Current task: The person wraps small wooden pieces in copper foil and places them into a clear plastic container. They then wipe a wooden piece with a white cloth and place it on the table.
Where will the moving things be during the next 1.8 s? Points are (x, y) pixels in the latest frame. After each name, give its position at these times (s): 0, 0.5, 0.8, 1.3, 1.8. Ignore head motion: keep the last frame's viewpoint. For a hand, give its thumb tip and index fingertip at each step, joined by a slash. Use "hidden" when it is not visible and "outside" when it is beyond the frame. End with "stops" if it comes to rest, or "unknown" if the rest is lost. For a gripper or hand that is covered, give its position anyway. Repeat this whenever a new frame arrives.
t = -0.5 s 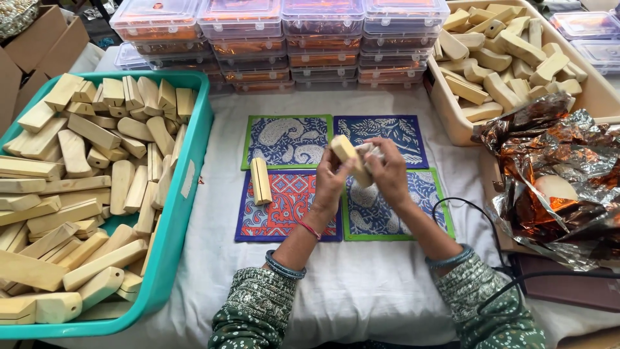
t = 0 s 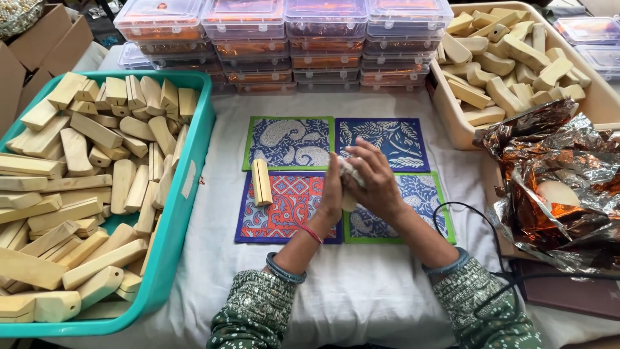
pale wooden piece: (349, 192) (365, 174) (360, 176) (348, 157) (368, 180)
white cloth: (351, 172) (372, 145) (367, 149) (338, 170) (384, 141)
left hand: (330, 156)/(354, 164) (362, 182)/(360, 168) (369, 178)/(362, 171) (314, 151)/(343, 153) (364, 166)/(372, 174)
right hand: (343, 175)/(348, 158) (372, 144)/(371, 140) (369, 150)/(370, 146) (336, 173)/(331, 161) (386, 135)/(380, 137)

